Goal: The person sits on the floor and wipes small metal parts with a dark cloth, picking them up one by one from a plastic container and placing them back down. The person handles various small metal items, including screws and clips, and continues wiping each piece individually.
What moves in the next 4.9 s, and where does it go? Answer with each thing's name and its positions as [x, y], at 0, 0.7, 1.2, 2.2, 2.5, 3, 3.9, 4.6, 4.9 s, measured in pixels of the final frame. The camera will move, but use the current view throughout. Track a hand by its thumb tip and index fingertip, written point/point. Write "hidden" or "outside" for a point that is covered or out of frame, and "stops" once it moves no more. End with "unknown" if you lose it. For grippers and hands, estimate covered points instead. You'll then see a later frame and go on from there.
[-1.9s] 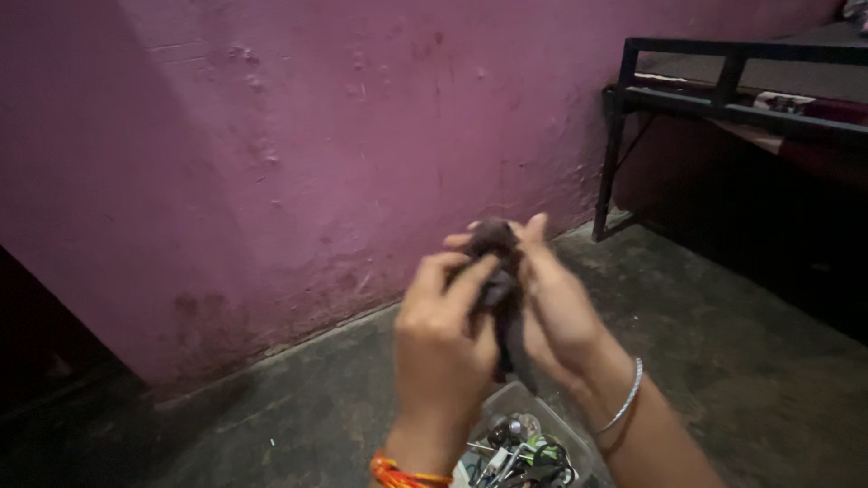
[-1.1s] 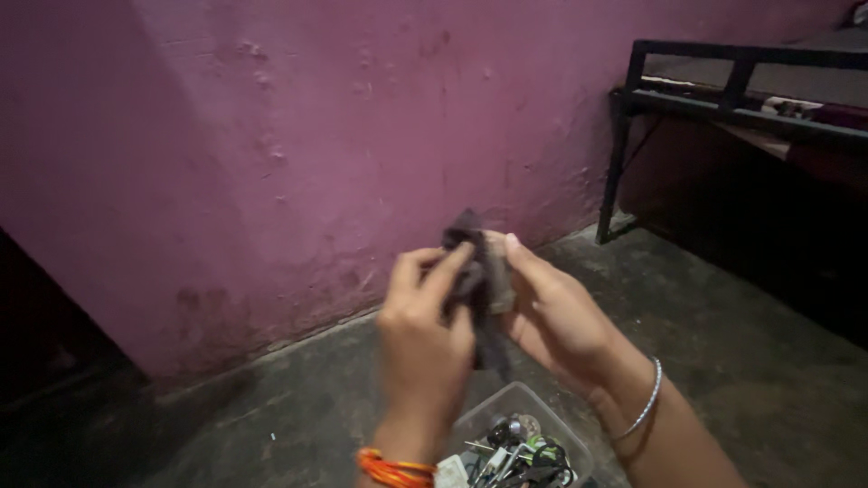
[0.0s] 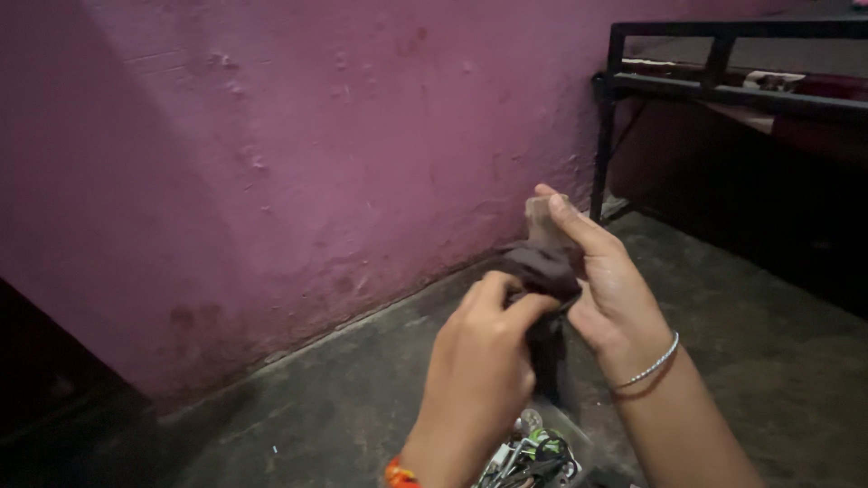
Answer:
dark grey cloth: [540, 287] [469, 289] [515, 294] [514, 311] [470, 271] [468, 263] [499, 277] [486, 301] [474, 292]
small brown rectangular block: [545, 228] [497, 246] [520, 241] [500, 252] [509, 264] [517, 269] [528, 278] [528, 259] [519, 263]
left hand: [520, 332]/[554, 296] [452, 284]/[460, 245] [503, 301]/[511, 246] [502, 317]/[524, 281] [460, 296]/[493, 237] [467, 296]/[479, 239] [493, 305]/[507, 253] [486, 287]/[485, 253] [514, 296]/[483, 259]
right hand: [559, 200]/[538, 190] [509, 226]/[484, 201] [532, 210]/[503, 210] [519, 217]/[479, 232] [518, 220]/[497, 233] [505, 228]/[453, 245] [548, 222]/[519, 232] [598, 198]/[512, 228] [585, 213]/[523, 240]

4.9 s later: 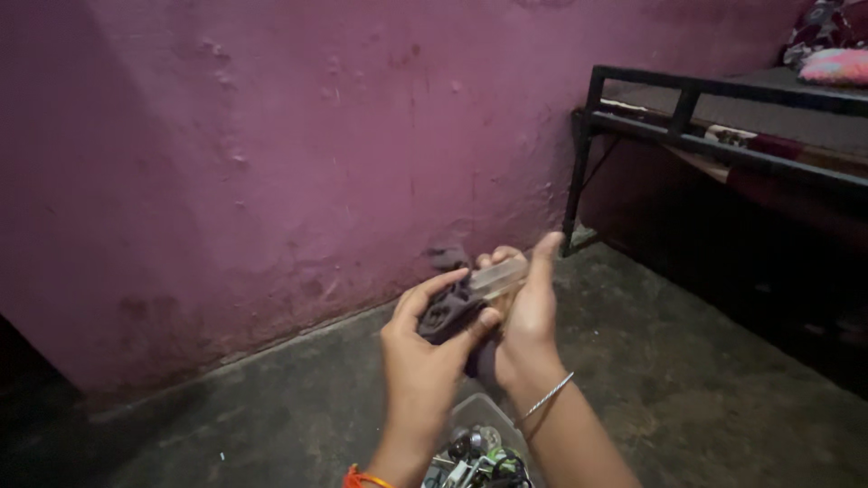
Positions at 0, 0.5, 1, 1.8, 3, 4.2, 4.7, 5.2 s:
dark grey cloth: [453, 309] [451, 320] [429, 311] [396, 301] [423, 299] [460, 375] [503, 376] [508, 358]
small brown rectangular block: [496, 282] [491, 295] [476, 312] [452, 341] hidden outside stops
left hand: [491, 315]/[463, 277] [467, 333]/[473, 309] [435, 284]/[413, 275] [384, 266]/[363, 266] [409, 321]/[412, 269] [448, 370]/[467, 351] [493, 373]/[509, 354] [515, 363]/[509, 338]
right hand: [561, 237]/[502, 260] [525, 226]/[484, 275] [456, 261]/[412, 303] [455, 259]/[416, 302] [450, 264]/[413, 256] [563, 459]/[544, 462] outside outside

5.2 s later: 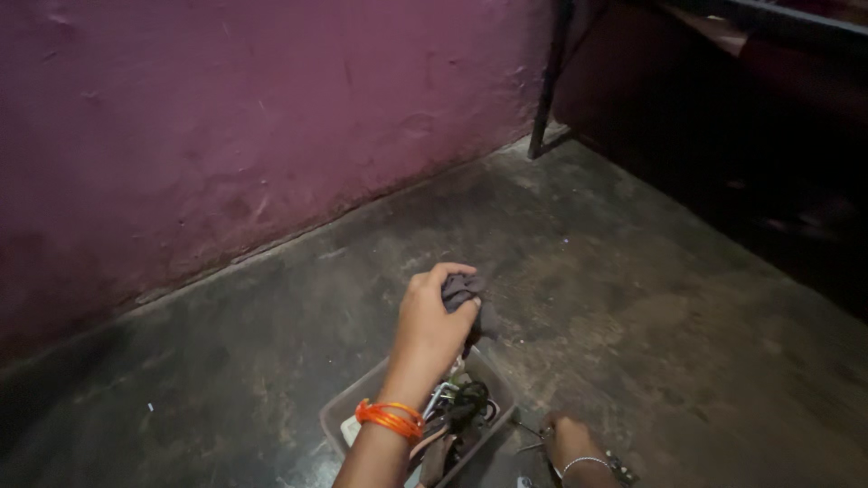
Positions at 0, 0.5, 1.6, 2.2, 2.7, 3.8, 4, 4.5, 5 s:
dark grey cloth: [464, 296] [421, 290] [415, 272] [309, 232] [389, 251] [374, 264] [354, 246] [317, 239] [285, 246]
long dark metal nail: hidden hidden [379, 206] [292, 215] hidden hidden hidden [373, 158] [254, 206]
left hand: [473, 301]/[465, 271] [424, 276]/[411, 258] [395, 220]/[424, 219] [219, 137]/[288, 136] [393, 199]/[410, 202] [358, 199]/[379, 162] [315, 179]/[356, 157] [221, 174]/[293, 154] [209, 169]/[281, 151]
right hand: [550, 435]/[549, 429] [543, 433]/[543, 420] [407, 227]/[405, 207] [342, 262]/[310, 219] [405, 164]/[395, 139] [412, 226]/[374, 183] [392, 236]/[371, 183] [403, 209]/[423, 179] [315, 284]/[260, 197]

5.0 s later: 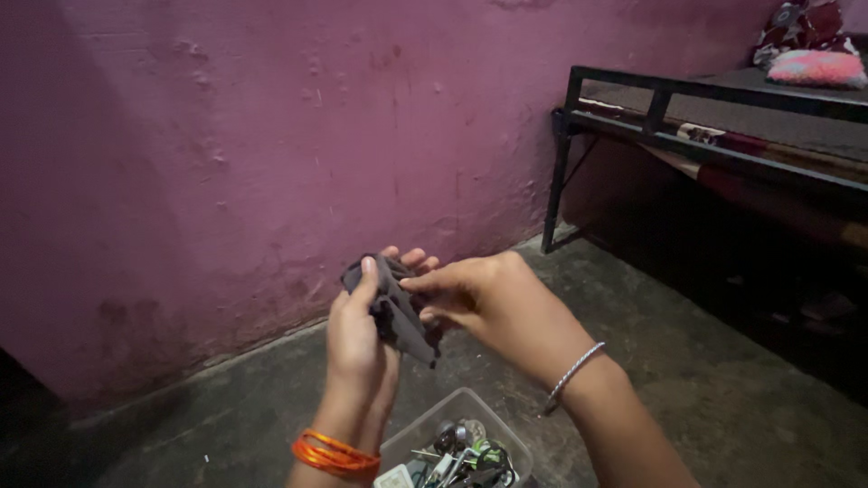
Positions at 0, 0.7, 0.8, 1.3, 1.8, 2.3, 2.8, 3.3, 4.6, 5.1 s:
dark grey cloth: [393, 306] [414, 311] [413, 305] [443, 302] [431, 281] [455, 313] [457, 335] [431, 306] [398, 311] [400, 313]
long dark metal nail: [400, 281] [399, 249] [415, 259] [461, 274] [459, 276] [466, 269] [501, 229] hidden hidden [415, 303]
left hand: [362, 262]/[394, 253] [406, 267]/[430, 267] [424, 279]/[439, 275] [436, 320]/[452, 293] [435, 277]/[426, 245] [443, 319]/[454, 283] [444, 332]/[449, 304] [420, 276]/[438, 259] [369, 260]/[398, 252] [376, 261]/[400, 261]
right hand: [426, 321]/[402, 276] [433, 320]/[433, 298] [457, 281]/[447, 254] [476, 268]/[464, 264] [464, 285]/[453, 273] [471, 264]/[460, 258] [499, 238]/[486, 245] [450, 312]/[440, 298] [428, 310]/[417, 295] [423, 305]/[408, 290]

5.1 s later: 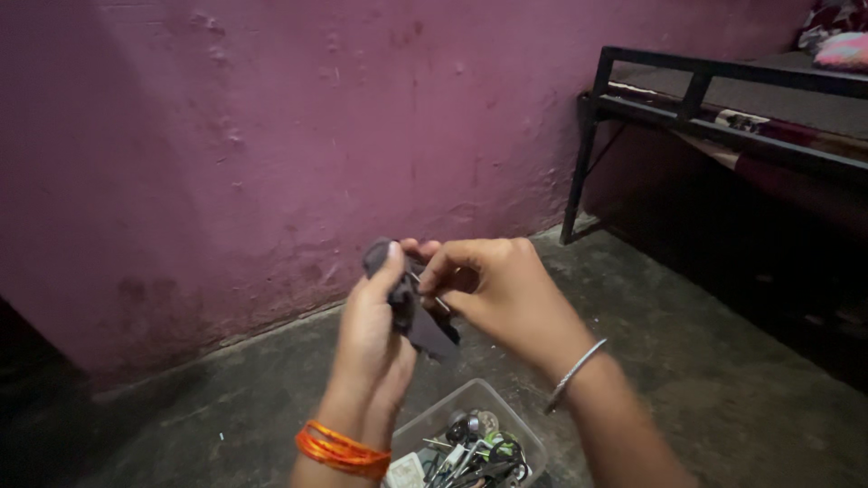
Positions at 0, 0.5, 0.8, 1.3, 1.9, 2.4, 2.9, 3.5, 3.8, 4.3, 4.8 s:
dark grey cloth: [411, 301] [405, 306] [422, 321] [432, 347] [473, 331] [496, 324] [467, 332] [471, 331] [475, 345] [468, 375] [455, 379]
long dark metal nail: [427, 291] [384, 256] [408, 242] [502, 344] hidden hidden hidden hidden hidden hidden hidden
long metal nail: hidden hidden hidden hidden hidden hidden hidden hidden [534, 354] [493, 349] hidden
left hand: [387, 246]/[411, 247] [376, 248]/[400, 247] [430, 277]/[442, 273] [428, 354]/[433, 345] [484, 329]/[480, 312] [493, 297]/[493, 287] [460, 310]/[462, 318] [467, 304]/[463, 300] [479, 331]/[475, 323] [457, 381]/[463, 352] [453, 388]/[445, 339]
right hand: [436, 294]/[420, 277] [422, 298]/[416, 276] [451, 257]/[453, 234] [508, 336]/[502, 341] [567, 477]/[570, 477] outside outside [568, 452]/[559, 444] [529, 364]/[534, 367] [502, 349]/[498, 346] [481, 308]/[477, 290]

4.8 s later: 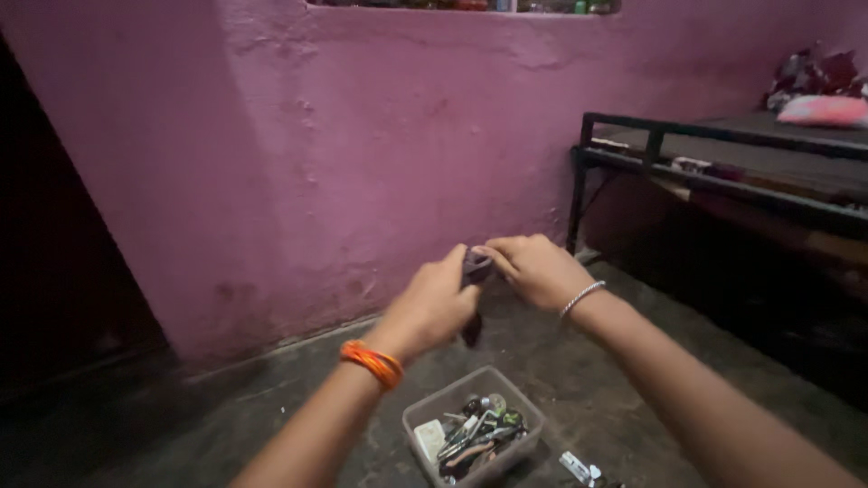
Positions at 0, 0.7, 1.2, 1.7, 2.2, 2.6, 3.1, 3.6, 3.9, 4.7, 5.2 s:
dark grey cloth: [473, 282] [476, 417] outside outside outside outside outside outside outside stops
left hand: [472, 282]/[469, 264] [472, 419]/[479, 401] outside outside outside outside outside outside outside outside outside
right hand: [487, 249]/[486, 247] [492, 408]/[493, 399] outside outside outside outside outside outside outside outside outside

